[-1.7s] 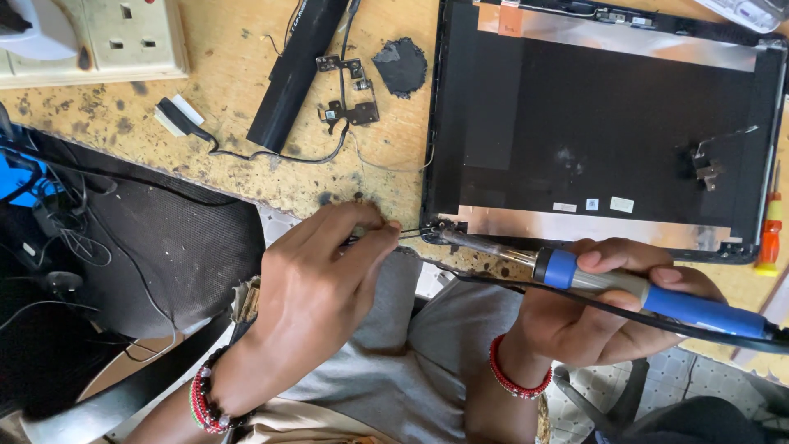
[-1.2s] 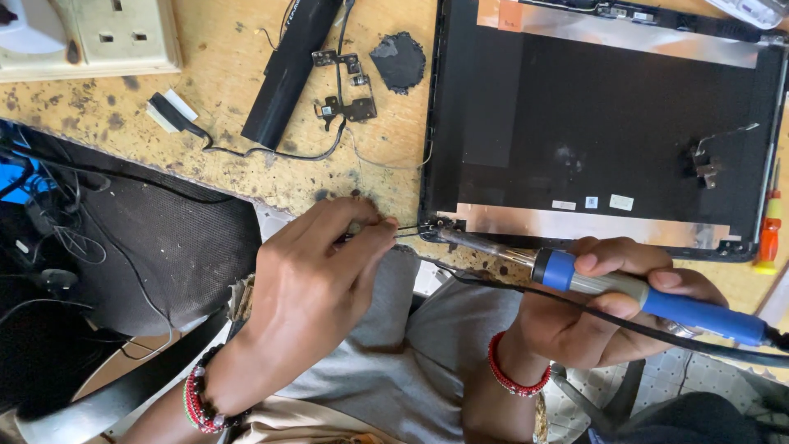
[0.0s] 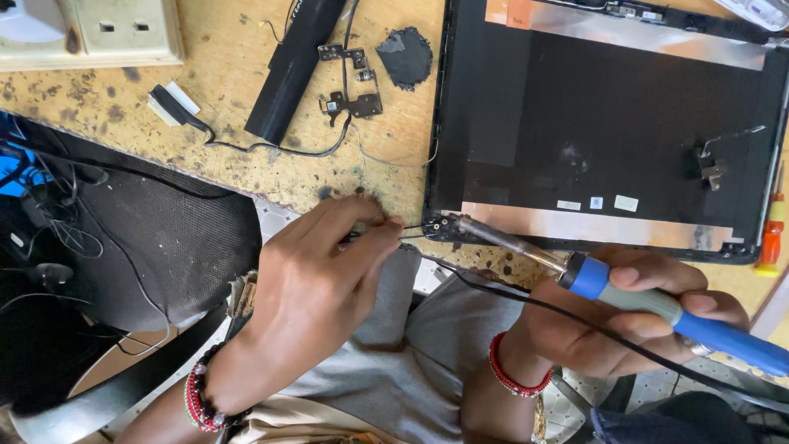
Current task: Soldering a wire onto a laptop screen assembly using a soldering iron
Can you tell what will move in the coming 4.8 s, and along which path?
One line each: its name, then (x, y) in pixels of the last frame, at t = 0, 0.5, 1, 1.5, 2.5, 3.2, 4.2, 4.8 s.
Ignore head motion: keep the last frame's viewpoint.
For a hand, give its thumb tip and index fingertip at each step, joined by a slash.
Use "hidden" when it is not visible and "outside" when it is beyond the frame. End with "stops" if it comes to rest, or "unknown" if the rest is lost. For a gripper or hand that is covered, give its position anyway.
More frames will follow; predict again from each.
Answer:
blue and grey soldering iron: (589, 277) (575, 273) (570, 271) stops
right hand: (669, 318)/(688, 307) (639, 297)/(683, 299) (635, 304)/(675, 295) (632, 300)/(678, 296) (636, 298)/(677, 297) (634, 292)/(675, 295) (629, 300)/(681, 295) (627, 303)/(674, 291)

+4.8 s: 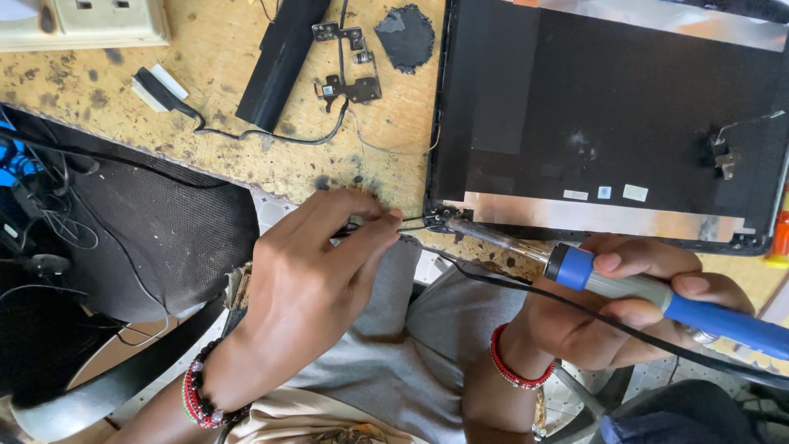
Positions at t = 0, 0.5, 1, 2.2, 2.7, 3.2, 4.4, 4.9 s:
blue and grey soldering iron: (573, 268) (572, 267) (581, 266) (576, 267) (579, 269) (645, 268) (686, 254) (680, 257)
thin black tweezers: (367, 226) (366, 226) (370, 227) (372, 227) (370, 226) (321, 191) (334, 150) (334, 150)
metal laptop hinge bracket: (354, 68) (354, 68) (354, 68) (354, 68) (354, 68) (354, 68) outside (474, 236)
left hand: (391, 228)/(397, 225) (393, 229)/(396, 223) (402, 229)/(405, 220) (407, 231)/(407, 218) (405, 232)/(408, 218) (337, 188)/(355, 182) (297, 36)/(308, 40) (439, 255)/(439, 249)
right hand: (637, 302)/(687, 290) (653, 304)/(680, 289) (655, 298)/(693, 289) (648, 299)/(692, 298) (648, 297)/(692, 300) (724, 321)/(758, 299) (747, 319)/(775, 308) (733, 333)/(787, 301)

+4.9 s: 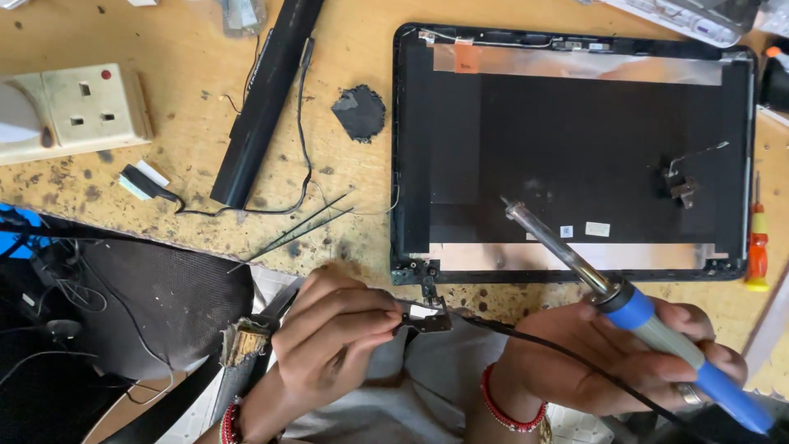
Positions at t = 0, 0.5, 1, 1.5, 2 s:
blue and grey soldering iron: (630, 310) (653, 341) (658, 344) (616, 312) (662, 347)
left hand: (393, 327)/(395, 320) (405, 327)/(406, 325) (397, 315)/(401, 311) stops
right hand: (685, 386)/(729, 353) (625, 399)/(698, 393) (631, 408)/(710, 390) (618, 377)/(646, 327) (650, 404)/(708, 365)

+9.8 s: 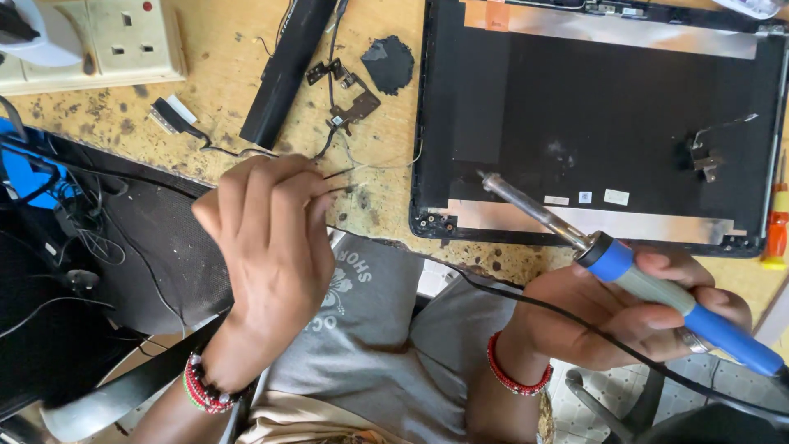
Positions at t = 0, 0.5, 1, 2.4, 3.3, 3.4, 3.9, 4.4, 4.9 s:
blue and grey soldering iron: (611, 261) (538, 265) (536, 264) (523, 261) stops
thin black tweezers: (316, 187) (357, 260) (358, 257) (363, 257) stops
left hand: (321, 194)/(322, 184) (363, 265)/(382, 245) (364, 265)/(386, 243) (372, 261)/(386, 243) (374, 260)/(390, 236) (372, 259)/(389, 235) (369, 266)/(390, 241) (364, 267)/(390, 237) (363, 261)/(386, 238)
right hand: (661, 331)/(701, 287) (601, 296)/(640, 277) (607, 293)/(639, 274) (584, 282)/(621, 267) (582, 281)/(619, 272) (585, 278)/(619, 272) (584, 273)/(616, 274) (582, 279)/(618, 275) (587, 282)/(621, 273)

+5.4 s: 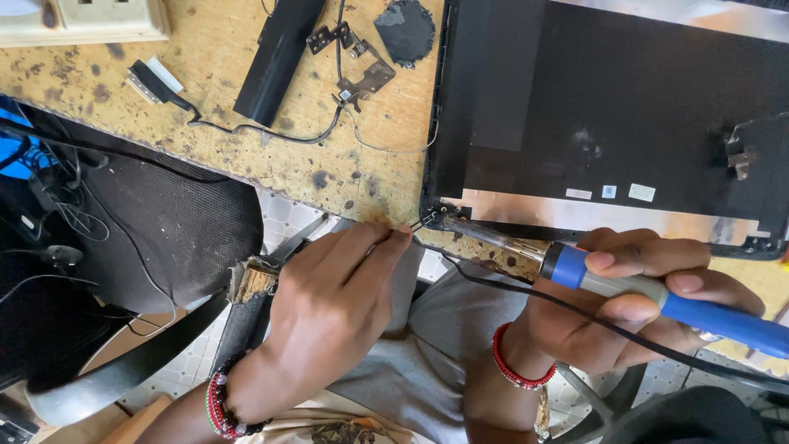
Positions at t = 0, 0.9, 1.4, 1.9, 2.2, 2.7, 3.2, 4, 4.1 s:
blue and grey soldering iron: (567, 266) (577, 269) (574, 269) (576, 270) (574, 270) (574, 270) (573, 271) (579, 271) (583, 269)
thin black tweezers: (382, 243) (382, 243) (380, 243) (380, 243) (380, 244) (380, 245) (379, 243) (388, 281) (393, 286)
left hand: (383, 260)/(408, 232) (404, 246)/(418, 229) (402, 243)/(415, 231) (404, 243)/(415, 230) (405, 244)/(416, 233) (403, 244)/(417, 228) (408, 243)/(415, 223) (375, 295)/(414, 301) (378, 304)/(418, 316)
right hand: (643, 298)/(684, 288) (663, 304)/(677, 282) (666, 290)/(653, 287) (651, 298)/(676, 297) (653, 296)/(665, 296) (658, 298)/(655, 295) (646, 293)/(663, 292) (654, 299)/(693, 296) (657, 305)/(698, 296)

